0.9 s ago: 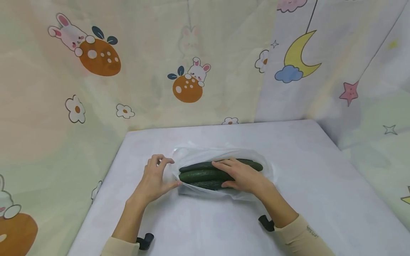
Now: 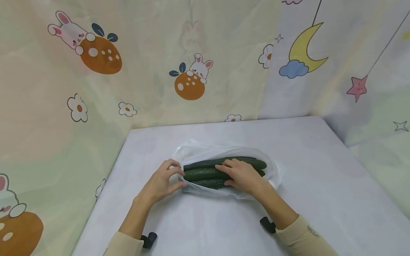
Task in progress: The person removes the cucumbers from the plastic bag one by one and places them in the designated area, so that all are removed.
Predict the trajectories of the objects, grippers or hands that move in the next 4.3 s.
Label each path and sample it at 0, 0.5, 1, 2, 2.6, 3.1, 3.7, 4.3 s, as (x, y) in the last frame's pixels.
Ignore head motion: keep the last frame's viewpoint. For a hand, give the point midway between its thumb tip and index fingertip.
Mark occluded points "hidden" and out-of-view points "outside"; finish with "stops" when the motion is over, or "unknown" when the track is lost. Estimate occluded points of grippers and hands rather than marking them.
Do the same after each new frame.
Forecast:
green cucumber: (222, 173) (223, 174) (223, 174) (221, 159) (215, 133) (215, 105) (229, 92) (276, 118)
right hand: (222, 177) (221, 177) (223, 176) (229, 160) (230, 138) (229, 115) (241, 107) (288, 125)

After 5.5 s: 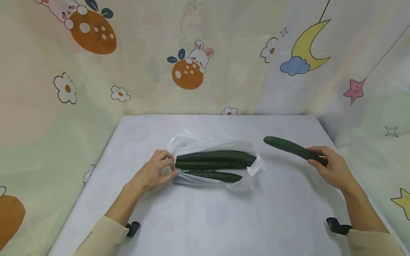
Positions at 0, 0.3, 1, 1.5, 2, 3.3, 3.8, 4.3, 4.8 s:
green cucumber: (298, 150) (302, 156) (309, 172) stops
right hand: (312, 156) (315, 162) (317, 174) (315, 174) (307, 164) (305, 142) (290, 137) (273, 139) (253, 138)

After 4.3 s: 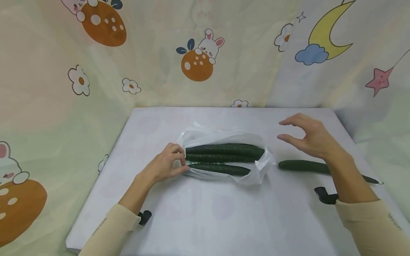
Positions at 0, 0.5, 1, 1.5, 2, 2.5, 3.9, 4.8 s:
right hand: (284, 133) (263, 132) (241, 133) (226, 133) (218, 141) (221, 148) (225, 150) (227, 150)

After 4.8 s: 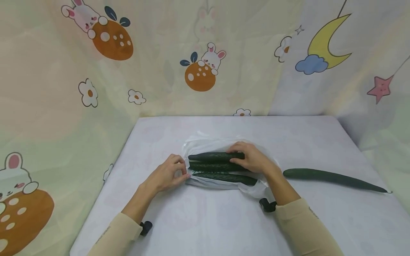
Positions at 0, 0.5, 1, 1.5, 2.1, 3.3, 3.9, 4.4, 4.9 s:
green cucumber: (227, 157) (223, 154) (218, 150) (219, 140) (218, 128) (252, 118) (278, 129) (295, 141) (307, 150)
right hand: (230, 158) (228, 156) (226, 151) (229, 142) (230, 130) (262, 121) (283, 130) (300, 141) (312, 152)

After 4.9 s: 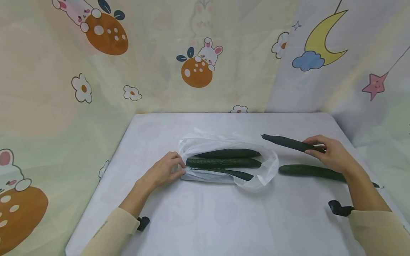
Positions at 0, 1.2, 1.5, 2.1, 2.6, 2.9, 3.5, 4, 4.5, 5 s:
green cucumber: (304, 146) (318, 161) (320, 163) stops
right hand: (307, 148) (319, 160) (318, 157) (305, 152) (287, 151) (280, 148) (277, 147) (273, 144) (258, 146) (245, 157)

